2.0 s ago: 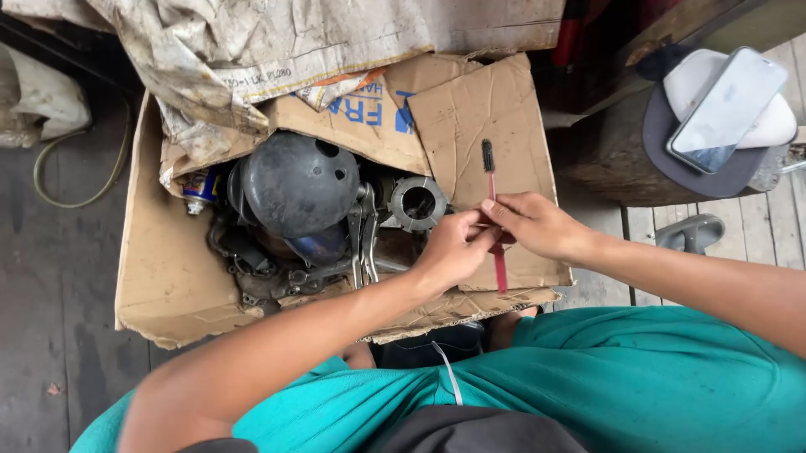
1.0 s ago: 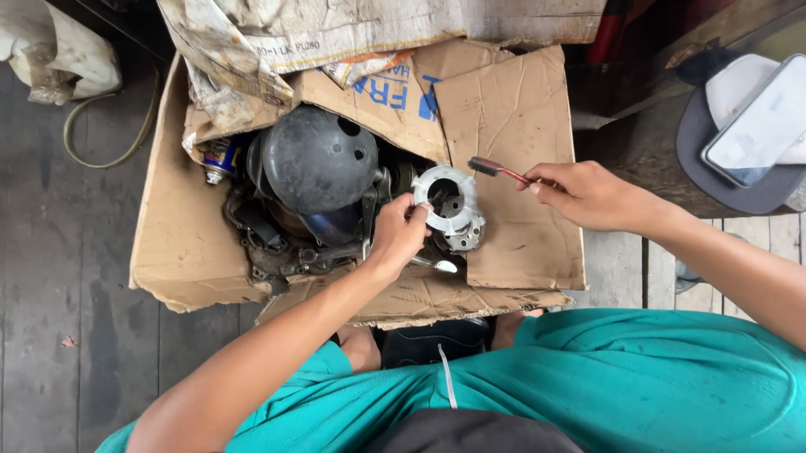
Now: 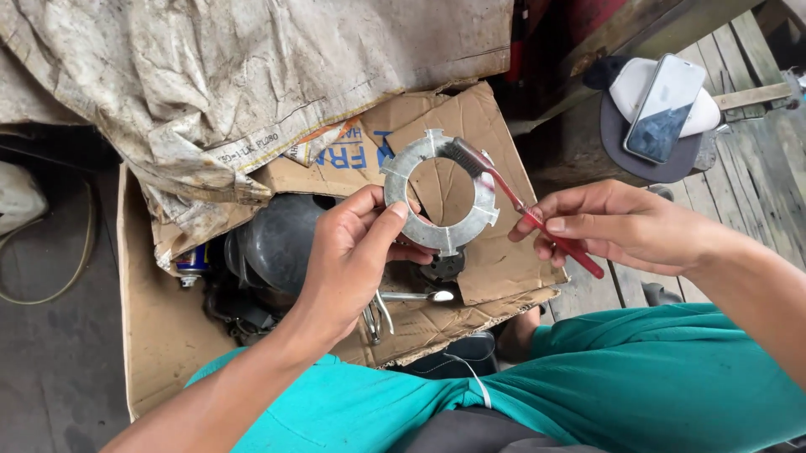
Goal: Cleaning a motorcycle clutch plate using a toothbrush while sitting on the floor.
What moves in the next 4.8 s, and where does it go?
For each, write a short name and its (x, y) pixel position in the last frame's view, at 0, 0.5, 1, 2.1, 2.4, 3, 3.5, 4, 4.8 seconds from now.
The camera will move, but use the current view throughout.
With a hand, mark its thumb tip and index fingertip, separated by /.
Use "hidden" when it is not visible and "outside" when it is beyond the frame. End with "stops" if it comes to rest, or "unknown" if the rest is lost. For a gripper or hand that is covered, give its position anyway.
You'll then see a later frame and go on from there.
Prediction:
red toothbrush: (526, 211) (504, 197) (544, 157) (553, 212) (543, 222) (566, 189) (558, 193) (555, 199) (568, 200)
metal clutch plate ring: (441, 193) (403, 184) (415, 143) (456, 178) (451, 180) (470, 201) (491, 212) (491, 228) (486, 214)
left hand: (403, 210)/(417, 213) (371, 210)/(384, 213) (383, 180)/(397, 182) (416, 189)/(434, 194) (410, 188)/(429, 193) (434, 200)/(444, 208) (459, 208)/(468, 212) (455, 218)/(470, 228) (450, 206)/(461, 217)
right hand: (558, 223)/(524, 236) (549, 217)/(520, 202) (591, 188)/(569, 155) (595, 229)/(571, 214) (589, 239)/(565, 223) (607, 204)/(592, 184) (597, 208)/(573, 192) (603, 215)/(575, 196) (609, 221)/(587, 201)

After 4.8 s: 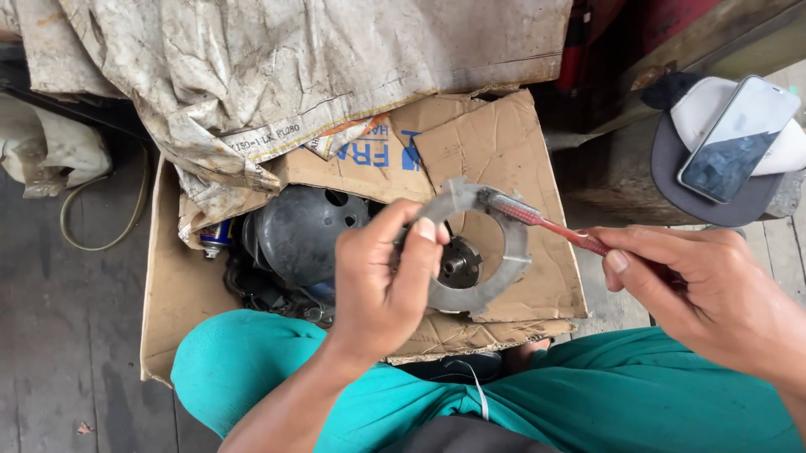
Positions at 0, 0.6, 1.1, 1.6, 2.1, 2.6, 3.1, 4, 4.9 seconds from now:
red toothbrush: (577, 238) (558, 261) (546, 280) (537, 277) (546, 256) (542, 246) (547, 245) (533, 250) (555, 217)
metal clutch plate ring: (469, 247) (418, 210) (434, 211) (440, 204) (444, 171) (461, 171) (467, 168) (448, 160) (443, 164)
left hand: (432, 232)/(442, 245) (368, 205)/(390, 215) (391, 208)/(404, 220) (402, 202)/(417, 207) (403, 199)/(417, 193) (421, 207)/(434, 196) (426, 209)/(441, 188) (410, 203)/(421, 164) (398, 200)/(414, 165)
right hand: (618, 269)/(598, 242) (597, 284)/(571, 267) (586, 302)/(566, 283) (578, 300)/(556, 278) (583, 280)/(559, 252) (577, 274)/(550, 247) (584, 276)/(548, 261) (566, 277)/(540, 251) (594, 253)/(570, 229)

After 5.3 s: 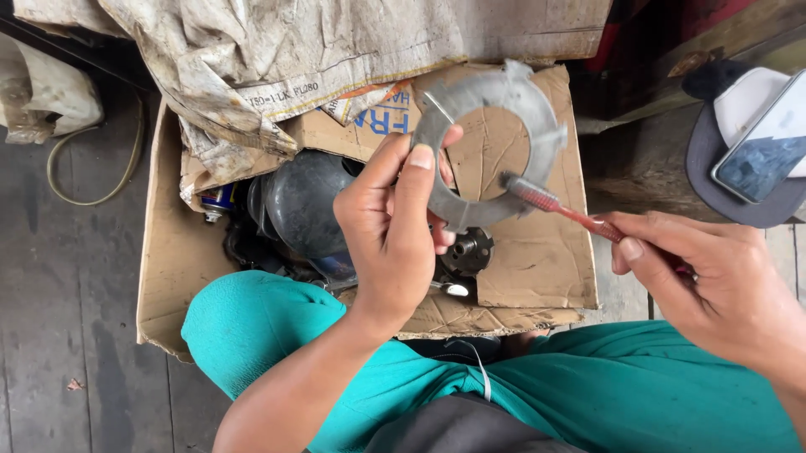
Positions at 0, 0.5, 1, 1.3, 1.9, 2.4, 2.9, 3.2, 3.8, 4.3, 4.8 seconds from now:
red toothbrush: (594, 225) (585, 229) (584, 237) (595, 220) (611, 204) (615, 211) (620, 216) (626, 212) (609, 215) (609, 216) (583, 230)
metal clutch plate ring: (487, 147) (468, 204) (467, 205) (479, 227) (486, 212) (481, 210) (490, 208) (513, 202) (507, 206) (498, 214) (473, 197)
left hand: (425, 159)/(453, 149) (436, 172)/(447, 193) (436, 168)/(464, 182) (461, 184)/(478, 203) (460, 179)/(464, 201) (456, 178)/(473, 187) (472, 192)/(481, 194) (493, 211)/(497, 215) (483, 206)/(491, 207) (476, 194)/(482, 200) (440, 171)/(449, 183)
right hand: (629, 253)/(617, 220) (627, 250)/(610, 228) (622, 258)/(599, 240) (641, 242)/(619, 219) (655, 231)/(641, 206) (653, 239)/(638, 210) (668, 227)/(645, 206) (677, 218)/(648, 188) (660, 219)/(637, 193) (658, 223)/(634, 196) (622, 246)/(596, 221)

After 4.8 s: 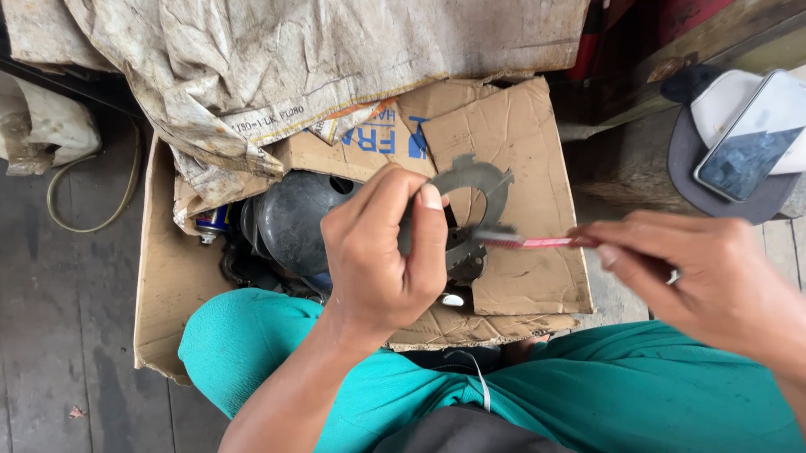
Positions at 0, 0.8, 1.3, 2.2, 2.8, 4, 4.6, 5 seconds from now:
red toothbrush: (573, 242) (563, 265) (573, 260) (595, 248) (585, 246) (595, 254) (613, 227) (603, 221)
metal clutch plate ring: (461, 216) (449, 211) (449, 222) (479, 261) (463, 232) (460, 225) (479, 242) (490, 261)
left hand: (429, 193)/(437, 204) (407, 176)/(424, 196) (410, 180)/(423, 204) (465, 219)/(470, 244) (439, 195)/(449, 218) (425, 186)/(444, 209) (456, 207)/(467, 226) (475, 220)/(479, 245)
right hand: (611, 256)/(586, 233) (604, 277)/(579, 260) (612, 272)/(587, 261) (640, 253)/(613, 234) (629, 250)/(603, 231) (625, 264)/(601, 249) (640, 243)/(617, 223) (637, 237)/(619, 215)

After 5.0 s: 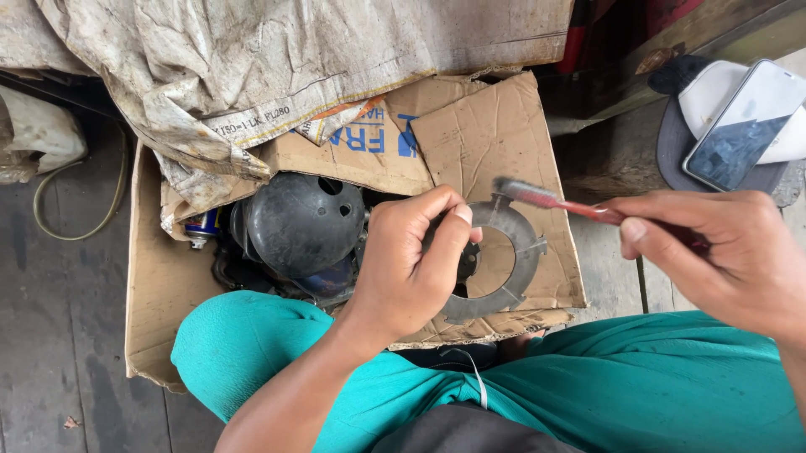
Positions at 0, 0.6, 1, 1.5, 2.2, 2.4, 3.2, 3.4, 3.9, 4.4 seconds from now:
red toothbrush: (597, 214) (585, 229) (581, 234) (584, 225) (566, 242) (571, 243) (579, 230) (596, 209) (589, 215) (577, 223)
metal clutch plate ring: (481, 259) (440, 209) (447, 216) (443, 211) (440, 207) (441, 206) (443, 206) (446, 205) (445, 199) (471, 201)
left hand: (465, 217)/(470, 243) (389, 173)/(414, 195) (413, 174)/(423, 205) (404, 173)/(433, 192) (397, 167)/(412, 204) (400, 167)/(420, 197) (396, 169)/(417, 196) (397, 168)/(420, 192) (401, 161)/(420, 193) (453, 172)/(467, 189)
right hand: (632, 230)/(614, 207) (624, 244)/(597, 242) (618, 253)/(597, 245) (618, 246)/(593, 230) (606, 257)/(581, 249) (610, 260)/(578, 251) (622, 254)/(588, 240) (645, 233)/(626, 212) (633, 239)/(610, 213) (618, 236)/(600, 220)

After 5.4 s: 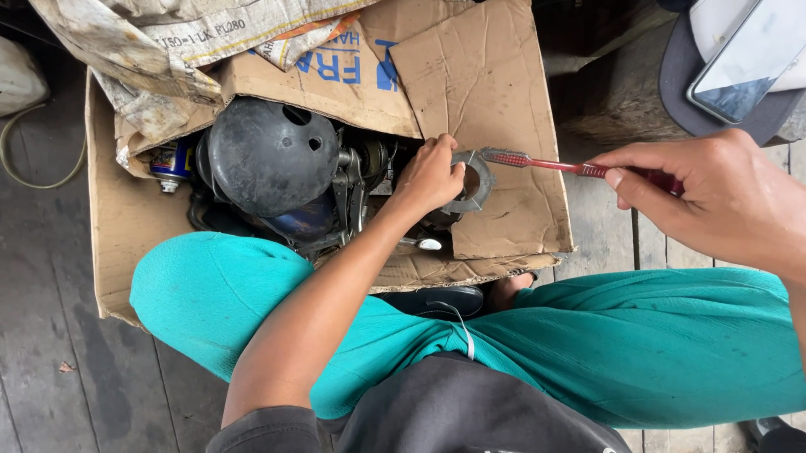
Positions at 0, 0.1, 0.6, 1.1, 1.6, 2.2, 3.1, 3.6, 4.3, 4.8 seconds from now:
red toothbrush: (579, 169) (578, 164) (517, 170) (474, 171) (419, 197) (411, 201) stops
left hand: (456, 165)/(450, 149) (455, 164)/(451, 149) (490, 194)/(496, 185) (477, 193)/(475, 189) (402, 216)/(401, 210) (397, 212)/(396, 209) (395, 211)/(398, 203) (391, 215)/(393, 206) stops
right hand: (626, 184)/(603, 162) (624, 175)/(604, 160) (546, 189)/(525, 147) (514, 254)/(526, 145) (762, 126)/outside (734, 116)/outside (750, 119)/outside (773, 94)/outside (775, 83)/outside (742, 70)/outside

